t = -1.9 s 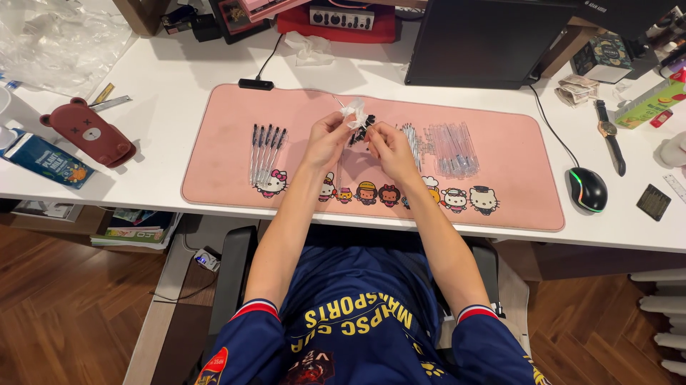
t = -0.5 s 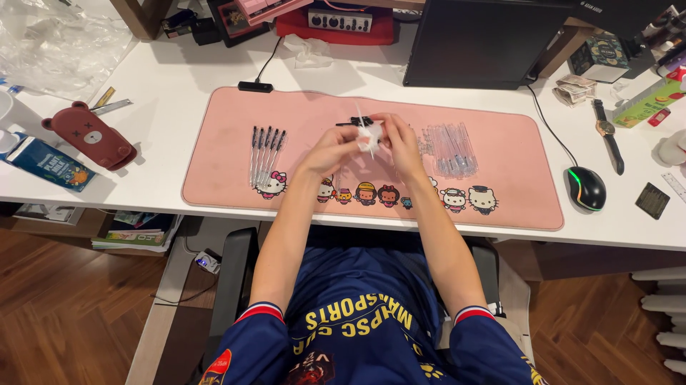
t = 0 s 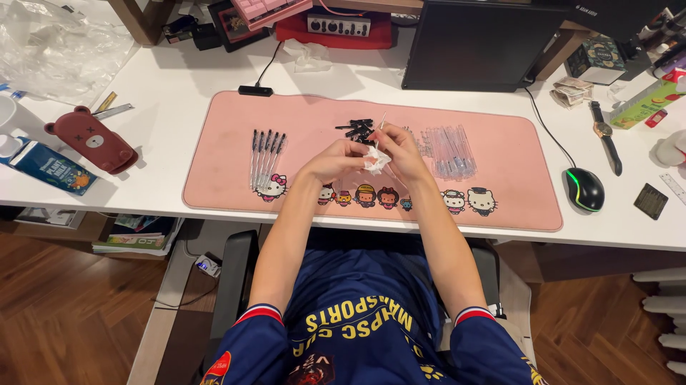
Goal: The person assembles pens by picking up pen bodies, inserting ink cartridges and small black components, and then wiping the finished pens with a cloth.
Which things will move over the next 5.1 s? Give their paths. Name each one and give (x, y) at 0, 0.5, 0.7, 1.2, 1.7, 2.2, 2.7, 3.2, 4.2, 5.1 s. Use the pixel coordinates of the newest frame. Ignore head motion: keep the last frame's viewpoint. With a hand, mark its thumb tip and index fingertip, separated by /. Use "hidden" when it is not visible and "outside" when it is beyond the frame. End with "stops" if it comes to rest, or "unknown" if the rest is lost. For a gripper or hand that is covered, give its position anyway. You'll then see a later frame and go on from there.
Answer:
crumpled white tissue: (376, 160) (375, 159) (378, 162) (377, 162) (375, 161) (371, 146) (356, 122) (357, 124) (309, 112) hidden
thin white ink refill: (381, 130) (378, 134) (385, 131) (384, 131) (382, 126) (413, 114) (362, 128) (359, 131) (394, 127) (398, 115)
left hand: (378, 165)/(380, 158) (375, 162)/(378, 156) (379, 167)/(382, 161) (379, 166)/(382, 161) (376, 165)/(380, 158) (372, 154)/(375, 145) (356, 123)/(354, 115) (359, 123)/(359, 117) (305, 111)/(302, 101) (189, 118)/(213, 155)
right hand: (375, 133)/(374, 144) (372, 135)/(374, 146) (381, 126)/(378, 137) (381, 127)/(376, 134) (384, 123)/(374, 130) (419, 110)/(408, 118) (372, 135)/(371, 133) (367, 137)/(367, 138) (392, 124)/(388, 123) (403, 119)/(401, 119)

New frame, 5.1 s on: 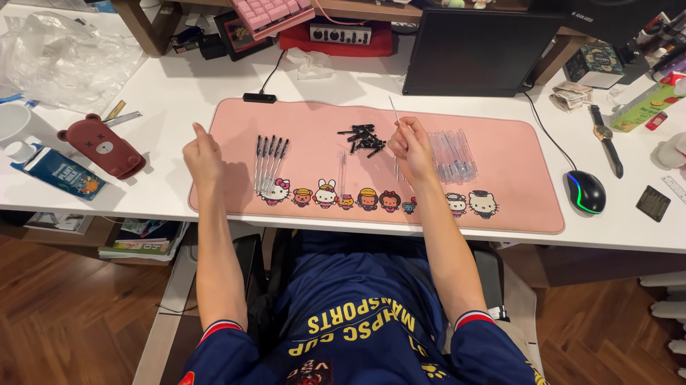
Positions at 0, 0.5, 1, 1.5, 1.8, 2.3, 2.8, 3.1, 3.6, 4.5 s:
thin white ink refill: (398, 119) (395, 119) (392, 115) (399, 114) (400, 120) (414, 114) (428, 107) (420, 114) (423, 115) (416, 116)
clear plastic pen barrel: (343, 170) (343, 170) (343, 170) (344, 160) (352, 129) (354, 113) (358, 114) (369, 134) (370, 147) (371, 149)
left hand: (194, 123)/(216, 159) (255, 148)/(243, 138) (323, 169)/(314, 158) (340, 172)/(334, 173) (348, 138)/(350, 146) (350, 126)/(353, 110) (349, 125)/(351, 111) (363, 142)/(370, 140) (368, 151)/(374, 150) (367, 154)/(374, 153)
right hand: (402, 123)/(400, 123) (401, 123)/(398, 123) (396, 124)/(393, 112) (401, 122)/(396, 119) (402, 121)/(405, 113) (436, 104)/(431, 92) (429, 107)/(418, 105) (428, 108)/(424, 105) (435, 107)/(433, 105) (426, 110)/(425, 107)

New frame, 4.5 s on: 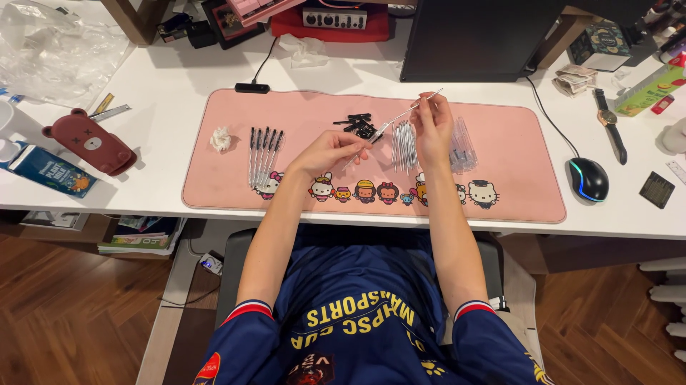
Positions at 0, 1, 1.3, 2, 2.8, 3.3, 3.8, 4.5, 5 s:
thin white ink refill: (414, 106) (421, 105) (415, 107) (379, 128) (365, 136) (365, 135) (366, 153) (364, 158) (360, 158)
clear plastic pen barrel: (367, 143) (370, 142) (370, 142) (367, 141) (364, 137) (364, 136) (366, 153) (364, 158) (360, 158)
left hand: (364, 146)/(371, 145) (363, 148)/(372, 146) (363, 148)/(371, 146) (364, 146)/(370, 143) (360, 140)/(366, 137) (360, 141)/(367, 136) (368, 162)/(374, 156) (369, 164)/(373, 157) (368, 155)/(366, 150)
right hand: (424, 99)/(423, 96) (433, 97)/(431, 95) (425, 99)/(424, 96) (391, 112)/(395, 103) (392, 111)/(382, 106) (389, 114)/(380, 103) (375, 126)/(375, 116) (368, 132)/(367, 123) (368, 133)/(367, 122)

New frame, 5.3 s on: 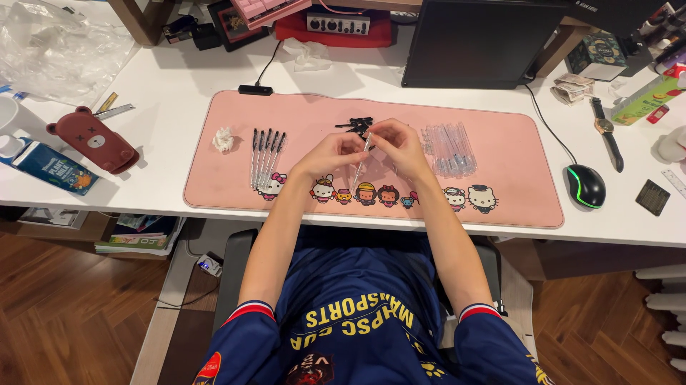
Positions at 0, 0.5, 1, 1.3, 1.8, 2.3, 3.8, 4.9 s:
clear plastic pen barrel: (361, 160) (360, 161) (356, 161) (353, 160) (354, 159) (338, 157) (330, 173) (330, 173)
crumpled white tissue: (307, 55) (307, 55) (307, 55) (307, 55) (307, 55) (307, 55) (307, 55) (320, 60)
black pen cap: hidden hidden hidden hidden hidden hidden (383, 131) (381, 111)
left hand: (370, 158)/(368, 153) (369, 154)/(369, 148) (366, 152)/(366, 142) (366, 149)/(363, 140) (366, 147)/(365, 140) (346, 148)/(339, 137) (315, 92)/(310, 93) (304, 64)/(309, 73)
right hand: (370, 137)/(369, 127) (370, 137)/(370, 127) (364, 138)/(366, 128) (363, 135)/(363, 127) (362, 136)/(361, 127) (416, 128)/(418, 124) (391, 132)/(392, 128) (393, 112)/(391, 112)

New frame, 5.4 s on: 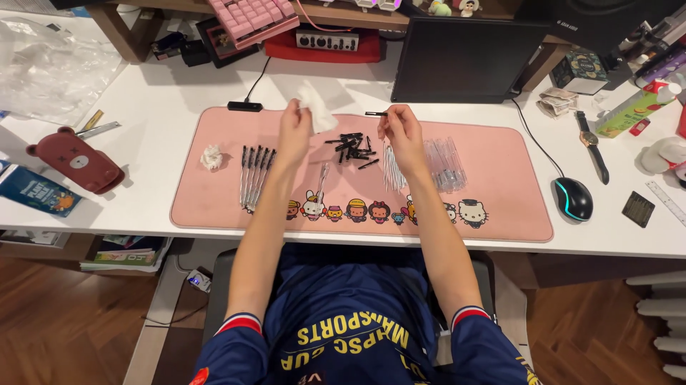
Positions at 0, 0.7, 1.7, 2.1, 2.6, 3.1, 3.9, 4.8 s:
crumpled white tissue: (315, 108) (357, 126) (360, 128) (356, 125) (352, 126) (360, 124) (354, 122) (357, 129)
black pen cap: (375, 113) (360, 124) (357, 129) (356, 125) (355, 127) (363, 124) (362, 118) (349, 123)
left hand: (305, 113)/(312, 103) (347, 123)/(354, 110) (360, 134)/(356, 122) (354, 128)/(351, 116) (357, 127)/(351, 117) (362, 131)/(355, 114) (355, 127)/(348, 113) (361, 133)/(357, 125)
right hand: (391, 112)/(384, 115) (375, 120)/(373, 125) (372, 125)/(367, 135) (368, 127)/(369, 125) (363, 130)/(365, 131) (377, 120)/(378, 120) (376, 123)/(380, 120) (363, 130)/(367, 128)

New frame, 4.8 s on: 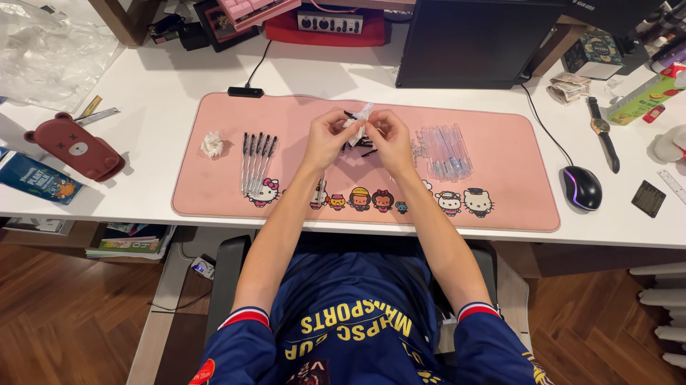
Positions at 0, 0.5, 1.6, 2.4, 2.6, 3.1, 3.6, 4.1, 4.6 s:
crumpled white tissue: (359, 122) (358, 124) (366, 126) (367, 126) (367, 126) (364, 127) (367, 126) (364, 126) (378, 114)
black pen cap: (350, 115) (343, 112) hidden hidden hidden hidden hidden hidden (333, 95)
left hand: (363, 126)/(359, 118) (356, 121)/(354, 111) (355, 118)/(353, 122) (360, 119)/(358, 120) (358, 118)/(357, 125) (352, 116)/(347, 141) (357, 117)/(353, 134) (351, 114)/(347, 137) (318, 98)/(328, 110)
right hand: (365, 123)/(369, 120) (350, 138)/(358, 113) (371, 122)/(369, 118) (370, 120)/(369, 118) (370, 120)/(368, 118) (367, 122)/(367, 119) (370, 120)/(368, 119) (367, 122)/(365, 119) (383, 115)/(381, 110)

